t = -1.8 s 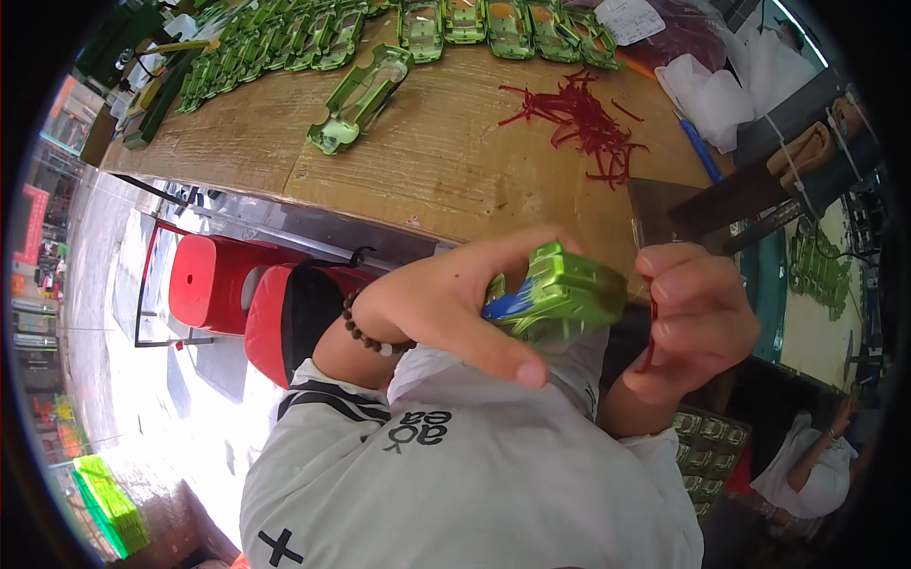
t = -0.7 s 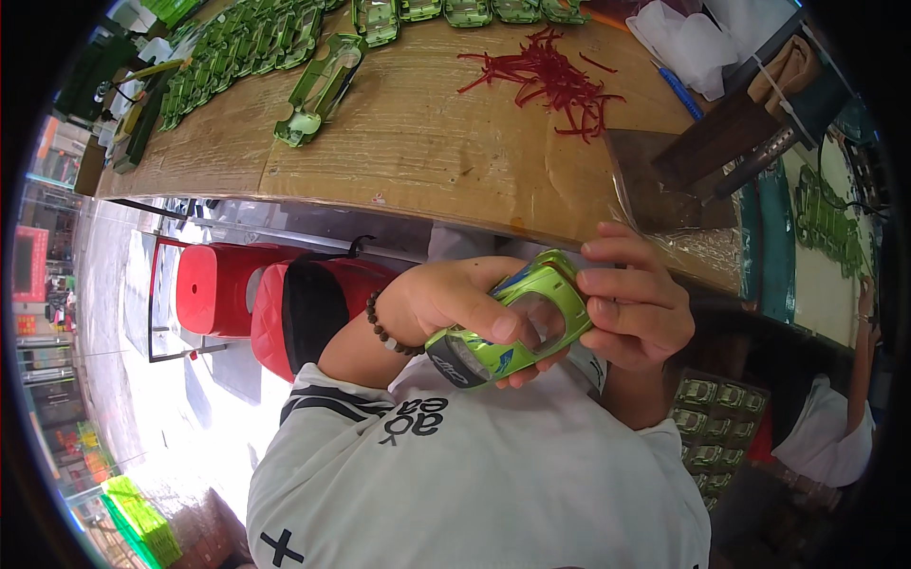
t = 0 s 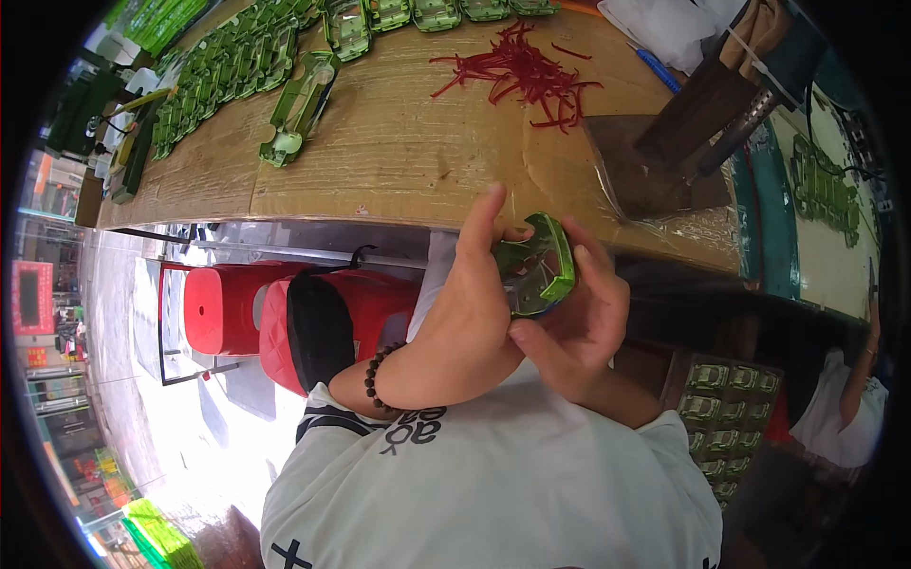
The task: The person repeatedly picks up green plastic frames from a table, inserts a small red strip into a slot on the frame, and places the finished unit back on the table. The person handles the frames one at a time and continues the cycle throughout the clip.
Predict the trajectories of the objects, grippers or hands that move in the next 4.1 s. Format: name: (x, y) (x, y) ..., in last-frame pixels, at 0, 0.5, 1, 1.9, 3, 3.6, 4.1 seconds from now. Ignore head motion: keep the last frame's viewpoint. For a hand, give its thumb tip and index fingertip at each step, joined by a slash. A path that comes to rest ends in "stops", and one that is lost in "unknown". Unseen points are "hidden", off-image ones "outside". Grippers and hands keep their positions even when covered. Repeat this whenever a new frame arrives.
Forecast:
green plastic toy car shell: (535, 266) (564, 317) (697, 268) (717, 264) (719, 268) (716, 275) (723, 275)
left hand: (537, 320)/(495, 195) (556, 393)/(582, 210) (636, 204)/(629, 135) (615, 275)/(653, 170) (646, 294)/(670, 166) unknown
right hand: (515, 337)/(575, 251) (581, 320)/(606, 243) (702, 221)/(662, 191) (704, 206)/(677, 185) (733, 219)/(701, 185) (740, 218)/(694, 184) (740, 227)/(708, 198)

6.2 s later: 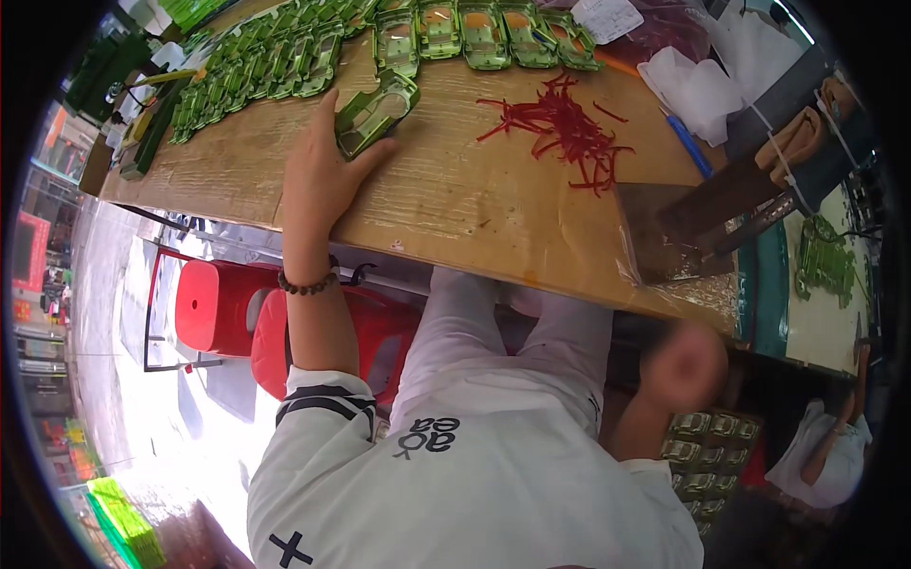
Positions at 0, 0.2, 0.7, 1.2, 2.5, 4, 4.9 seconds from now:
green plastic toy car shell: (370, 117) (373, 138) (376, 140) (375, 124) (532, 226) (557, 387) (560, 368)
thin red plastic strip: hidden hidden (516, 206) (513, 216) (602, 229) (592, 353) hidden
left hand: (392, 144)/(336, 96) (392, 165)/(350, 110) (394, 167)/(355, 112) (407, 144)/(375, 110) (519, 283)/(535, 201) (495, 345)/(576, 388) (499, 322)/(567, 393)
right hand: (716, 341)/(722, 339) (586, 242)/(580, 212) (546, 222)/(525, 187) (537, 217)/(531, 199) (588, 238)/(612, 201) (609, 416)/(625, 383) (601, 396)/(620, 350)

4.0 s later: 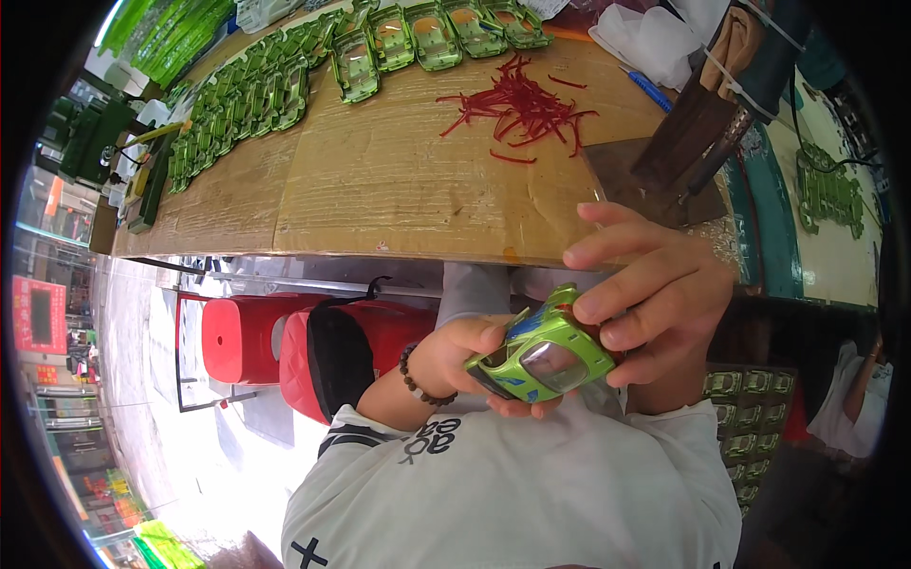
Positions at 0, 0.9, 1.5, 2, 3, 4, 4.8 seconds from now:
green plastic toy car shell: (541, 353) (541, 335) (532, 271) (594, 307) (712, 270) (720, 265) (721, 270)
left hand: (481, 322)/(576, 357) (485, 300)/(569, 365) (549, 325)/(521, 253) (582, 370)/(578, 272) (622, 243)/(645, 191) (623, 264)/(653, 205) (627, 270)/(656, 203)
right hand: (605, 378)/(611, 339) (596, 359)/(604, 308) (539, 342)/(575, 270) (609, 337)/(664, 273) (709, 233)/(664, 204) (714, 229)/(675, 200) (714, 228)/(682, 203)

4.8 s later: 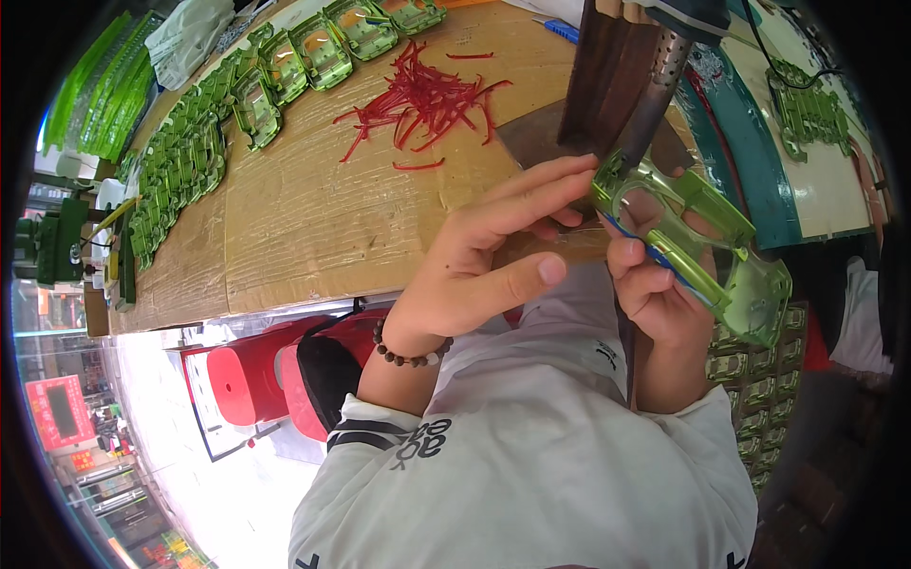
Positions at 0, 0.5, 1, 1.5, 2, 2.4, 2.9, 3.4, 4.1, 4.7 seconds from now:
green plastic toy car shell: (690, 245) (689, 246) (697, 248) (699, 246) (706, 242) (700, 229) (763, 121) (800, 100) hidden hidden
green plastic toy car shell: (256, 111) (256, 111) (256, 111) (256, 111) (256, 111) (256, 111) (256, 111) (256, 111) (249, 169) (265, 181)
left hand: (560, 275)/(587, 180) (594, 263)/(594, 166) (602, 263)/(597, 173) (599, 269)/(594, 177) (603, 271)/(601, 177) (555, 228)/(541, 148) (539, 204)/(532, 138) (368, 137)/(354, 113) (288, 193)/(264, 196) (295, 193)/(235, 167)
right hand: (680, 185)/(629, 167) (705, 188)/(641, 158) (717, 199)/(660, 165) (713, 189)/(658, 165) (717, 192)/(664, 162) (737, 187)/(677, 164) (761, 107)/(754, 102) (800, 111)/(816, 113) (435, 196)/(426, 169) (454, 215)/(436, 192)

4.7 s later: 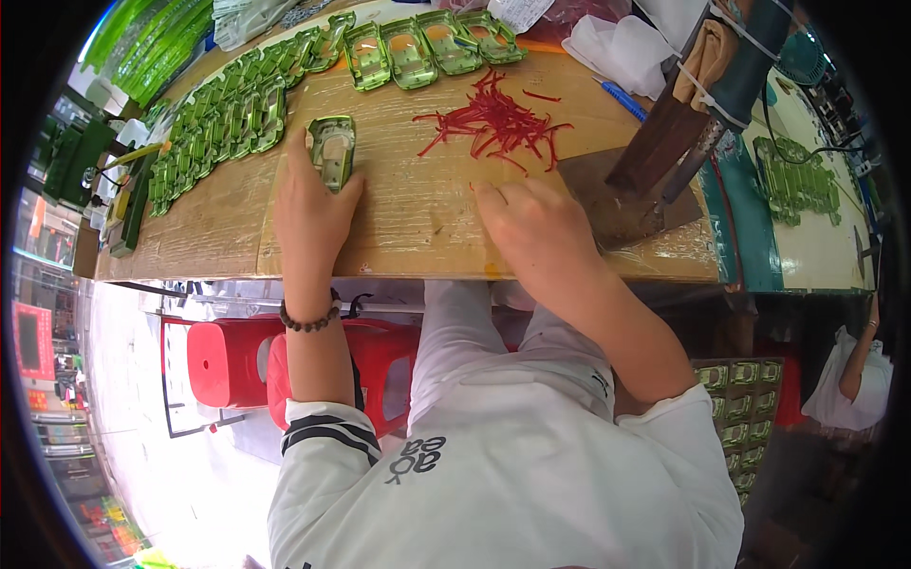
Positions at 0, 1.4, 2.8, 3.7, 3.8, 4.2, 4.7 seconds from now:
green plastic toy car shell: (332, 154) (463, 225) (519, 377) (525, 385) (529, 388) (510, 350) (578, 328)
thin red plastic strip: hidden (521, 217) (574, 339) hidden hidden hidden hidden
left hand: (358, 173)/(306, 131) (490, 290)/(478, 177) (470, 363)/(590, 376) (476, 377)/(590, 387) (473, 376)/(586, 387) (478, 364)/(566, 330) (579, 382)/(552, 271)
right hand: (508, 226)/(499, 202) (533, 216)/(529, 183) (604, 399)/(604, 372) (609, 414)/(603, 378) (610, 413)/(604, 380) (572, 366)/(587, 332) (590, 371)/(612, 276)

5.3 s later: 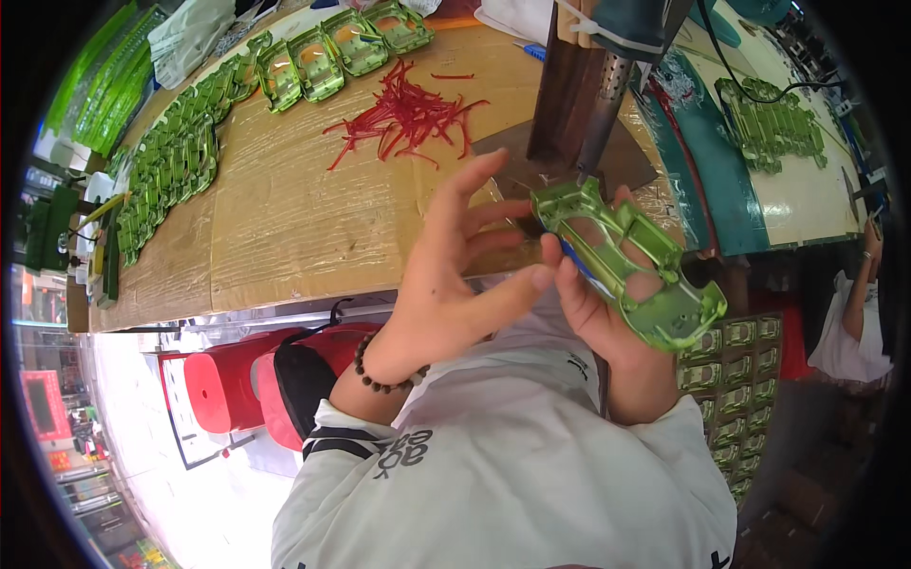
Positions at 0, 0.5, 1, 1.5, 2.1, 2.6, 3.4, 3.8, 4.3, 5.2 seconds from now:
green plastic toy car shell: (626, 265) (638, 250) (645, 252) (649, 257) (645, 250) (647, 257) (655, 258) (655, 259) (721, 188) (755, 110)
left hand: (543, 280)/(495, 159) (541, 292)/(524, 183) (537, 294)/(527, 189) (549, 287)/(540, 193) (553, 278)/(555, 201) (554, 287)/(561, 208) (556, 297)/(571, 217) (553, 300)/(563, 213) (544, 296)/(553, 212) (544, 281)/(549, 214)
right hand: (630, 208)/(597, 178) (628, 177)/(554, 175) (625, 177)/(555, 181) (633, 174)/(557, 178) (661, 175)/(602, 168) (670, 171)/(594, 173) (666, 184)/(614, 192) (669, 181)/(626, 188) (734, 142)/(709, 139) (731, 98)/(740, 93)

